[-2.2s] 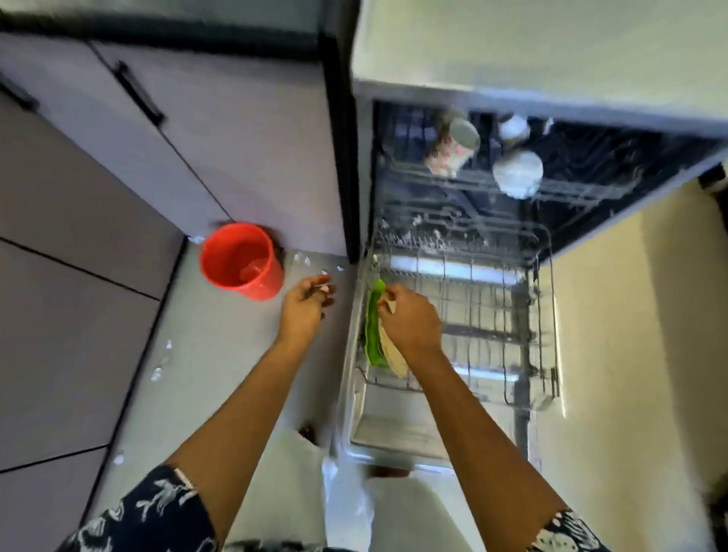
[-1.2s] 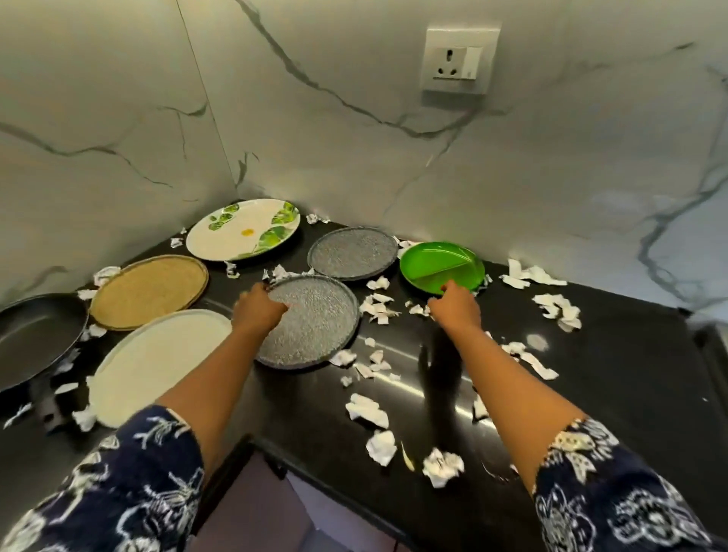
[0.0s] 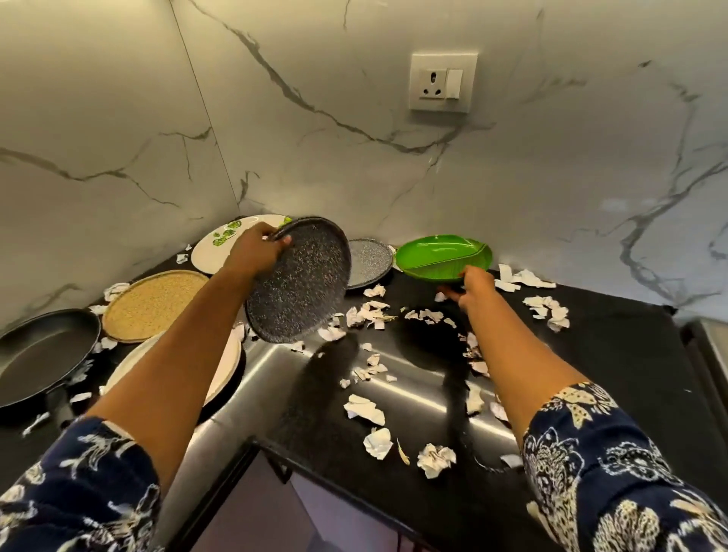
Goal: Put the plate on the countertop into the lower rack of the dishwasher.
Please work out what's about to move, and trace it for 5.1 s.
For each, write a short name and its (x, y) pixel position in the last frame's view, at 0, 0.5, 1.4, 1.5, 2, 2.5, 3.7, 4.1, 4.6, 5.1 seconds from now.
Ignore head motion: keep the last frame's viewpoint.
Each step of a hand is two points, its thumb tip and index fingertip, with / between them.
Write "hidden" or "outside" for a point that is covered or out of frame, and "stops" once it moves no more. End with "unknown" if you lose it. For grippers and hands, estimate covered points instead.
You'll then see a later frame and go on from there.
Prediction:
round green divided plate: (444, 257) outside outside outside outside outside outside stops
dark grey speckled plate: (298, 279) outside outside outside outside outside outside outside outside outside
left hand: (288, 234)/(280, 235) outside/(458, 509) outside outside outside outside outside outside outside outside
right hand: (456, 273)/(459, 263) outside outside outside outside outside outside outside outside outside

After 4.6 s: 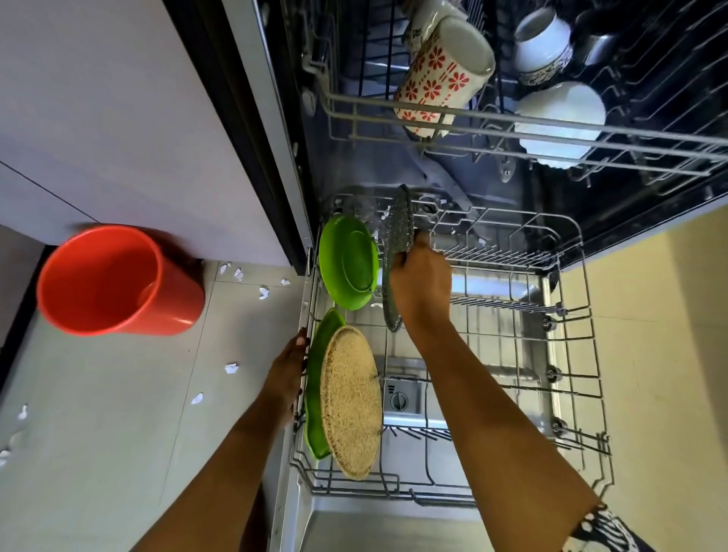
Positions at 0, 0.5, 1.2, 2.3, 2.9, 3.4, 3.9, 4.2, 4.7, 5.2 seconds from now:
dark grey speckled plate: (397, 257) (394, 239) (381, 254) hidden hidden hidden hidden hidden hidden hidden
right hand: (407, 251)/(412, 240) (399, 258)/(401, 245) (347, 278)/(380, 250) unknown

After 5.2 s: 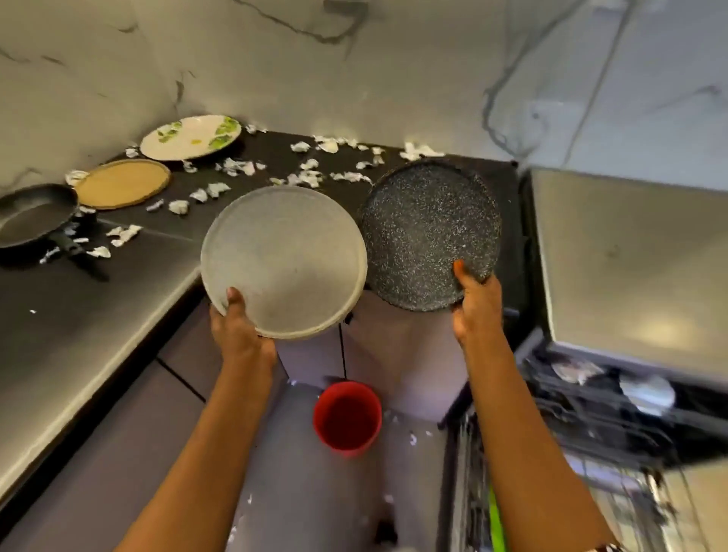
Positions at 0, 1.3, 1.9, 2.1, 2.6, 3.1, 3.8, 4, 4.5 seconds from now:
dark grey speckled plate: (430, 234) outside outside outside outside stops
plain off-white plate: (283, 262) outside outside outside outside outside outside outside outside
left hand: (235, 287)/(228, 279) outside outside/(494, 548) outside/(493, 544) outside/(492, 545) outside/(508, 541) outside outside outside
right hand: (451, 264)/(462, 250) outside outside outside outside (606, 550)/(613, 537) outside outside outside

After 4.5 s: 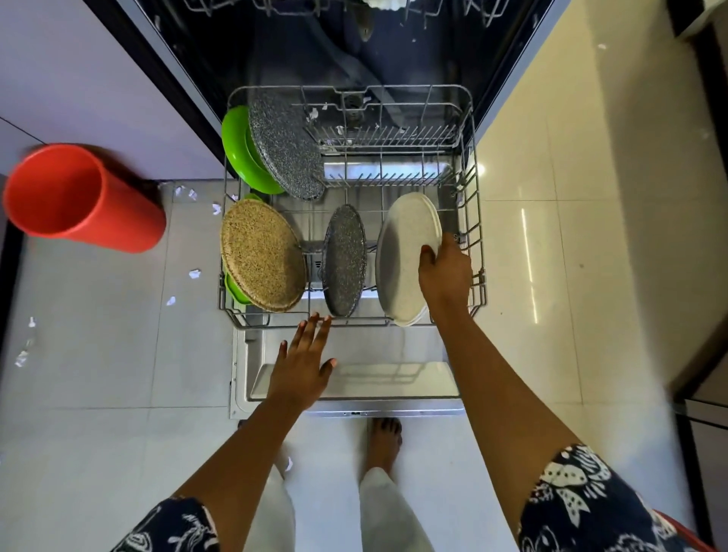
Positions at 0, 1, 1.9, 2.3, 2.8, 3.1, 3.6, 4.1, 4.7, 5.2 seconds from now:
plain off-white plate: (408, 258) (390, 259) (385, 244) stops
left hand: (333, 356)/(322, 313) (321, 350)/(311, 310) (240, 297)/(250, 279) outside unknown
right hand: (430, 245)/(438, 239) (410, 244)/(419, 234) (342, 250)/(351, 233) outside unknown

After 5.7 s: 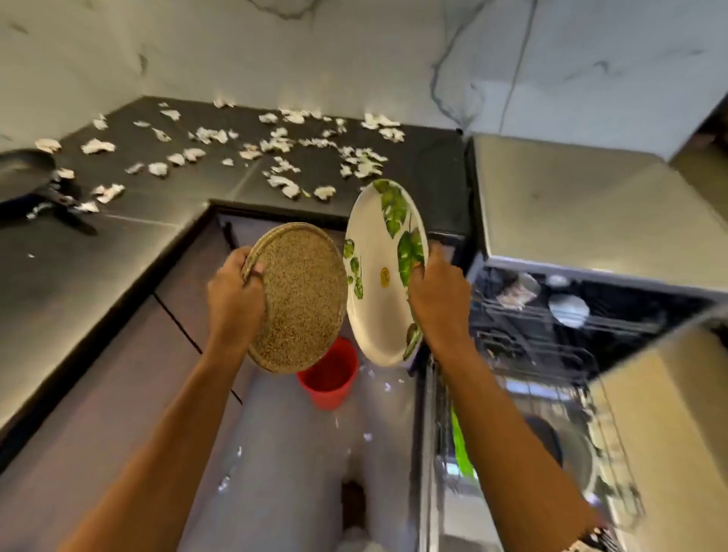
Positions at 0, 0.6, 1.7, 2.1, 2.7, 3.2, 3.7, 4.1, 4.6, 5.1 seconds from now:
white leaf-patterned plate: (386, 273) (616, 443) (634, 423) (631, 421) (607, 423) (593, 422) (592, 425) (601, 424) stops
tan speckled plate: (295, 297) (495, 421) (571, 400) (563, 403) (558, 399) (554, 400) (550, 404) (554, 412) (580, 400) (635, 427)
left hand: (255, 262)/(262, 252) (467, 391)/(467, 383) (544, 389)/(549, 382) (536, 392)/(541, 385) (531, 390)/(538, 382) (529, 391)/(534, 384) (525, 395)/(531, 387) (523, 398)/(530, 395) (529, 391)/(530, 385) (553, 446)/(550, 433)
right hand: (421, 258)/(425, 247) (669, 450)/(671, 445) (676, 431)/(677, 425) (675, 421)/(674, 417) (648, 420)/(648, 418) (628, 413)/(627, 411) (615, 415)/(625, 415) (630, 405)/(644, 394) (612, 399)/(608, 389) (660, 433)/(662, 430)

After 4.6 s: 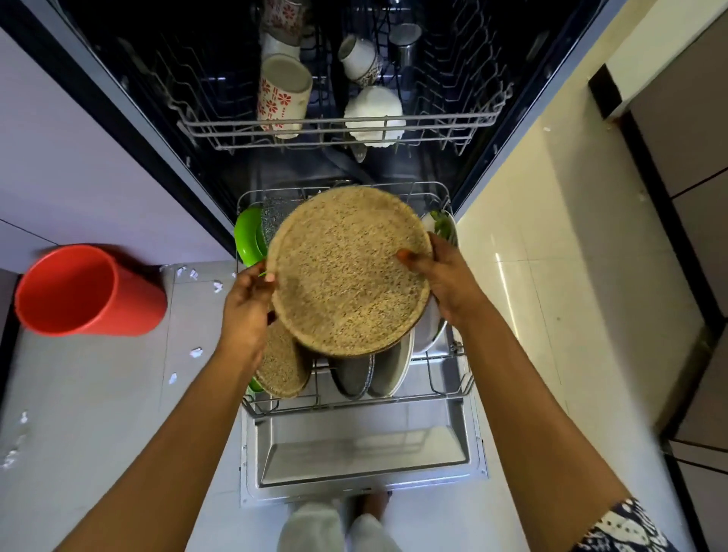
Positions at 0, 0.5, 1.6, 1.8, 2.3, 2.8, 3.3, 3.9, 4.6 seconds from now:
tan speckled plate: (349, 271) (429, 294) (477, 333) (467, 338) (449, 337) (445, 343) (459, 347) hidden hidden
left hand: (271, 276)/(274, 264) (328, 345)/(328, 326) (432, 350)/(421, 324) (418, 356)/(405, 329) (413, 355)/(405, 331) (413, 355)/(404, 333) (413, 361)/(408, 343) outside unknown
right hand: (394, 259)/(397, 242) (458, 297)/(467, 290) (498, 326)/(498, 323) (488, 330)/(489, 322) (468, 323)/(470, 314) (455, 335)/(463, 317) (473, 324)/(483, 305) outside unknown

